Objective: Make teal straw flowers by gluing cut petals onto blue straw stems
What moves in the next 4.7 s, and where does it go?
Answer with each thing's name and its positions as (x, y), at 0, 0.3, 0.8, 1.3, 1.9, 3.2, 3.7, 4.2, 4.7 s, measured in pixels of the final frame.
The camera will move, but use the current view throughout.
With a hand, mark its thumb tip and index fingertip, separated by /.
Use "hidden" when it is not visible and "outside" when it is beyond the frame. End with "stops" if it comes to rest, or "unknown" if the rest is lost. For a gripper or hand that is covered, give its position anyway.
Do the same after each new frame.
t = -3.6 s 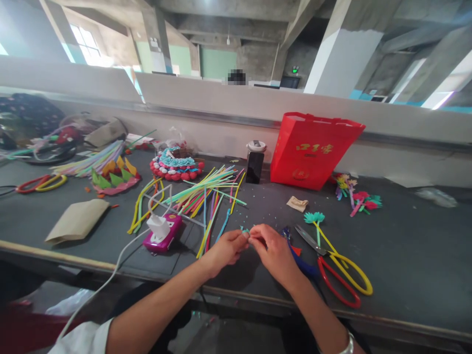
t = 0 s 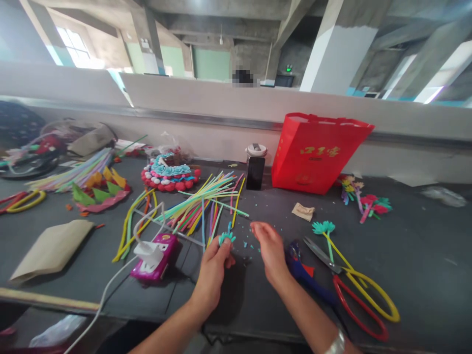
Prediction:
blue hot glue gun: (302, 271) (302, 271) (302, 271) (302, 271) (302, 271) (302, 271) (302, 271) (300, 270) (313, 259)
blue straw stem: (228, 230) (228, 230) (228, 230) (228, 230) (228, 230) (228, 230) (221, 258) (225, 268) (250, 273)
bunch of teal cut petals: (227, 238) (212, 250) (215, 248) (220, 246) (255, 258) (259, 259) (267, 252) stops
left hand: (232, 239)/(231, 253) (223, 244)/(219, 256) (226, 242)/(224, 251) (231, 241)/(232, 249) (257, 255)/(252, 267) (241, 248)/(252, 237) (229, 235)/(227, 231) (231, 226)/(230, 229) (253, 239)/(247, 241)
right hand: (257, 223)/(251, 226) (235, 218)/(237, 213) (262, 303)/(252, 322) unknown

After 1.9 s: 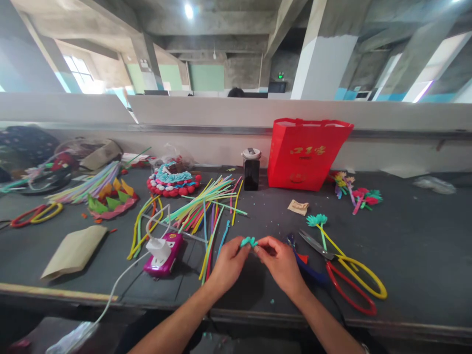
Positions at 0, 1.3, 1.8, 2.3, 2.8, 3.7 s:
blue hot glue gun: (302, 264) (302, 264) (302, 264) (294, 258) (306, 246) (301, 257)
blue straw stem: (223, 239) (223, 239) (220, 247) (222, 253) (239, 250) (237, 260)
bunch of teal cut petals: (249, 242) (253, 246) (260, 239) stops
left hand: (253, 243)/(249, 254) (240, 240)/(249, 230) (229, 230)/(227, 228) (230, 222)/(230, 225) (248, 228)/(243, 232) (251, 236)/(251, 234)
right hand: (254, 245)/(252, 248) (250, 266)/(244, 255) (248, 262)/(245, 255) (296, 261)/(300, 244) (312, 256)/(305, 250) (296, 271)/(287, 265)

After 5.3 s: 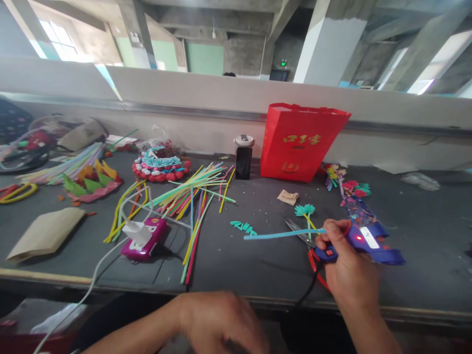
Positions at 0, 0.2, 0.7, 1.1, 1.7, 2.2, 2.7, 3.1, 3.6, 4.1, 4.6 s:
blue hot glue gun: (364, 236) (365, 237) (305, 242) (279, 237) (272, 259) (271, 258) stops
blue straw stem: (284, 234) (283, 235) (268, 246) (245, 253) (213, 262) stops
left hand: outside (239, 268)/(244, 248) (247, 256)/(250, 237) (241, 230)/(238, 237) (235, 225)/(233, 231) (236, 226)/(233, 233) (236, 227)/(234, 233) (237, 228)/(234, 235) stops
right hand: (328, 223)/(335, 228) (327, 224)/(334, 229) (276, 236)/(279, 236) (261, 238)/(262, 240) (256, 264)/(270, 276) (255, 262)/(272, 276) (254, 264)/(270, 276) stops

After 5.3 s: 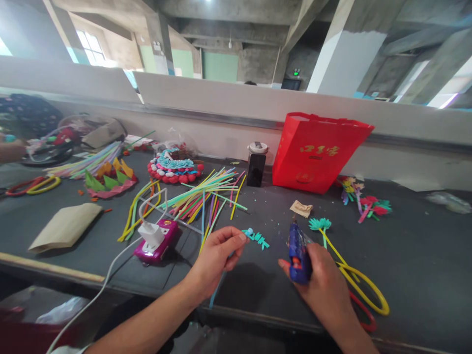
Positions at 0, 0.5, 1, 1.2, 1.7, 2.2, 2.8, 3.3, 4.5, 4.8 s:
blue hot glue gun: (298, 254) (297, 255) (306, 267) stops
blue straw stem: (225, 270) (225, 265) (230, 266) (229, 267) (231, 268) (233, 268) (233, 268) (232, 266) (225, 260) (226, 259)
left hand: (247, 236)/(244, 245) (245, 233)/(240, 242) (253, 235)/(248, 244) (252, 235)/(248, 244) (256, 236)/(250, 244) (256, 236)/(252, 244) (256, 236)/(251, 244) (254, 235)/(249, 242) (247, 228)/(242, 235) (246, 228)/(242, 234)
right hand: (285, 261)/(300, 266) (293, 268)/(305, 266) (266, 242)/(265, 243) (269, 239)/(267, 244) (269, 244)/(264, 247) (266, 239)/(262, 233) (267, 237)/(266, 237) (261, 244)/(262, 247) (263, 235)/(257, 232) (264, 237)/(263, 242)

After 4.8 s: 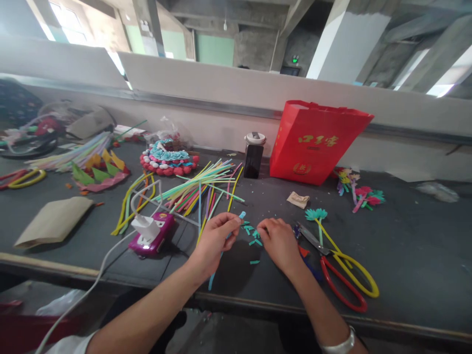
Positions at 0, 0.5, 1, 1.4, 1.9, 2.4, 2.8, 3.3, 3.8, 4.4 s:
right hand: (261, 228)/(259, 233) (263, 226)/(259, 224) (266, 230)/(263, 233) (258, 229)/(254, 227) (254, 237)/(248, 235) (254, 231)/(250, 231) (249, 233)/(247, 237) (252, 234)/(251, 239) (254, 239)/(252, 242) (252, 240)/(248, 233)

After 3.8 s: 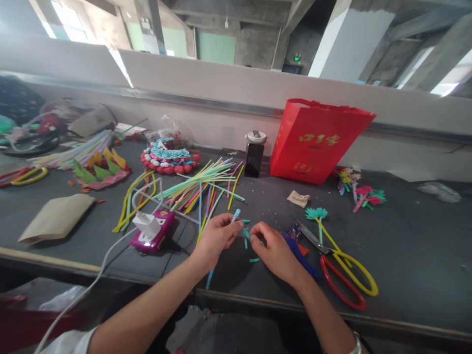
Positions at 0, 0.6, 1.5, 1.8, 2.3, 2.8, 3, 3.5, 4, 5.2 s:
blue straw stem: (219, 250) (218, 249) (228, 259) (229, 261) (230, 262) (229, 263) (230, 263) (230, 263) (229, 263) (223, 254)
single teal petal: hidden hidden (264, 232) (261, 232) (260, 232) (260, 232) (259, 232) (260, 232) (259, 232) (242, 209)
left hand: (247, 222)/(240, 228) (245, 222)/(239, 229) (253, 226)/(255, 239) (254, 230)/(255, 244) (257, 233)/(255, 247) (257, 235)/(253, 249) (256, 236)/(254, 249) (257, 234)/(254, 249) (256, 235)/(253, 248) (244, 220)/(241, 225)
right hand: (254, 237)/(252, 240) (252, 238)/(248, 232) (269, 231)/(269, 235) (267, 232)/(268, 237) (267, 233)/(268, 237) (267, 234)/(267, 237) (267, 234)/(266, 237) (267, 233)/(266, 236) (265, 233)/(264, 237) (289, 255)/(295, 241)

